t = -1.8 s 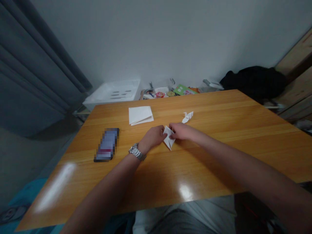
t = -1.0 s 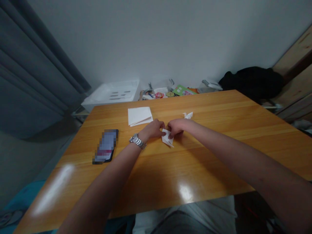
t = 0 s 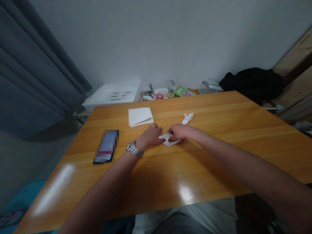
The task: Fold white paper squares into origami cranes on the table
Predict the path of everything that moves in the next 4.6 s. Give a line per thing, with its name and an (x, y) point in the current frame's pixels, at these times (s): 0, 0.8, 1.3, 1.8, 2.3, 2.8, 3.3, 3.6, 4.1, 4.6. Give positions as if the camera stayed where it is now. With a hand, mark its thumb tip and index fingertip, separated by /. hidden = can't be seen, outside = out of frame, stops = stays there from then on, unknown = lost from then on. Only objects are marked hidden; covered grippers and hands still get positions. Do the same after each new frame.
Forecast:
left hand: (165, 140)/(161, 137) (166, 140)/(163, 137) (167, 137)/(165, 137) (166, 138)/(165, 139) (165, 139)/(166, 139) (166, 140)/(167, 139) (165, 140)/(167, 138) (165, 139)/(167, 137) (168, 134)/(169, 136) (168, 136)/(168, 135)

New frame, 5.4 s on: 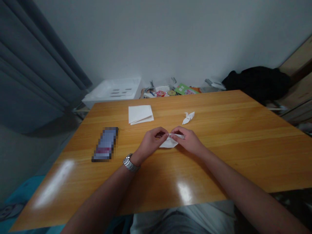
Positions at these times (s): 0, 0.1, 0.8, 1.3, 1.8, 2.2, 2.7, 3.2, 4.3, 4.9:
right hand: (172, 136)/(171, 135) (172, 136)/(171, 135) (172, 134)/(172, 136) (173, 134)/(172, 134) (173, 135)/(172, 136) (174, 135)/(171, 137) (172, 137)/(170, 140) (173, 139)/(171, 141) (177, 131)/(174, 135) (175, 134)/(175, 138)

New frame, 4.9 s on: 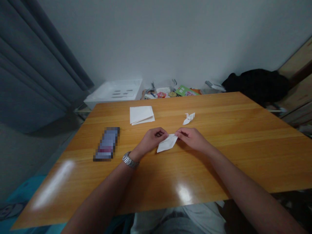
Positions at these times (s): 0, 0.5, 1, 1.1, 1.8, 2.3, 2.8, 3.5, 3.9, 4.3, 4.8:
partly folded white origami paper: (168, 143) (168, 144) (172, 139) (172, 137) (173, 142) stops
left hand: (168, 135)/(167, 137) (170, 137)/(169, 139) (172, 138)/(170, 131) (172, 142)/(171, 130) (167, 136)/(170, 134) (166, 132)/(168, 132) (166, 133)/(166, 131) (166, 133)/(165, 131) (168, 132)/(166, 129) (167, 132)/(166, 129) (169, 133)/(168, 131)
right hand: (176, 134)/(176, 138) (173, 138)/(172, 140) (175, 133)/(176, 136) (176, 132)/(177, 135) (173, 137)/(173, 141) stops

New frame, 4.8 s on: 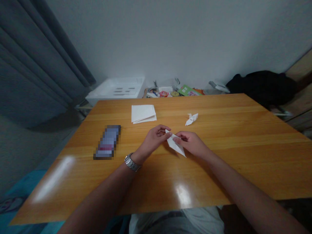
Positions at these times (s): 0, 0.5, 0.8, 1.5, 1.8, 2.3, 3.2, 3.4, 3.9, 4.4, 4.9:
left hand: (172, 133)/(170, 131) (170, 133)/(170, 133) (168, 129)/(170, 133) (171, 134)/(171, 135) (172, 136)/(171, 136) (171, 136)/(171, 137) (172, 136)/(172, 132) (172, 138)/(172, 139) (169, 136)/(169, 138) (168, 133)/(168, 136) (166, 132)/(167, 133)
right hand: (174, 139)/(173, 142) (174, 139)/(174, 142) (175, 138)/(174, 142) (175, 138)/(172, 140) (175, 138)/(173, 142) (175, 137)/(173, 140) (176, 136)/(175, 140) (176, 138)/(174, 141) (177, 137)/(175, 140) (178, 134)/(177, 137) (178, 135)/(177, 138)

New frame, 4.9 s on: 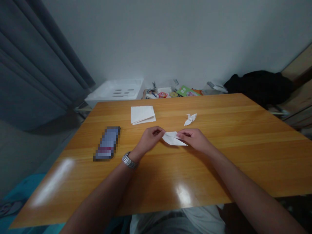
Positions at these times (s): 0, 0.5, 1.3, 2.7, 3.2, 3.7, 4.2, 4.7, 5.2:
left hand: (165, 132)/(166, 134) (168, 135)/(168, 136) (169, 137)/(169, 138) (170, 136)/(166, 138) (169, 135)/(163, 125) (168, 139)/(169, 136) (167, 141)/(167, 139) stops
right hand: (177, 135)/(176, 138) (176, 137)/(175, 139) (177, 136)/(176, 140) (176, 135)/(174, 133) (176, 137)/(173, 134) (175, 139)/(171, 138) stops

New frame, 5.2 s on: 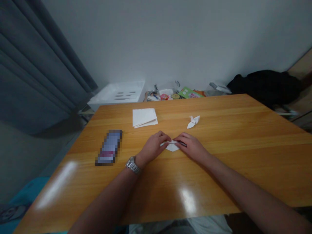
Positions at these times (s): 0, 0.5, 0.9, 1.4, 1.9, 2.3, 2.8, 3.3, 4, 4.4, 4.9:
left hand: (168, 143)/(171, 142) (170, 148)/(171, 144) (170, 148)/(170, 144) (171, 148)/(171, 141) (172, 147)/(174, 142) (175, 141)/(174, 142) (174, 139)/(173, 140) (175, 139)/(173, 142) (172, 139)/(172, 139) (173, 139)/(172, 141) (176, 141)/(174, 142)
right hand: (176, 143)/(173, 142) (176, 142)/(174, 143) (176, 144)/(174, 143) (177, 143)/(175, 142) (178, 143)/(176, 142) (179, 142)/(178, 140) (179, 139)/(178, 138) (179, 140)/(178, 138) (180, 138)/(181, 137) (180, 138)/(179, 136) (179, 139)/(179, 139)

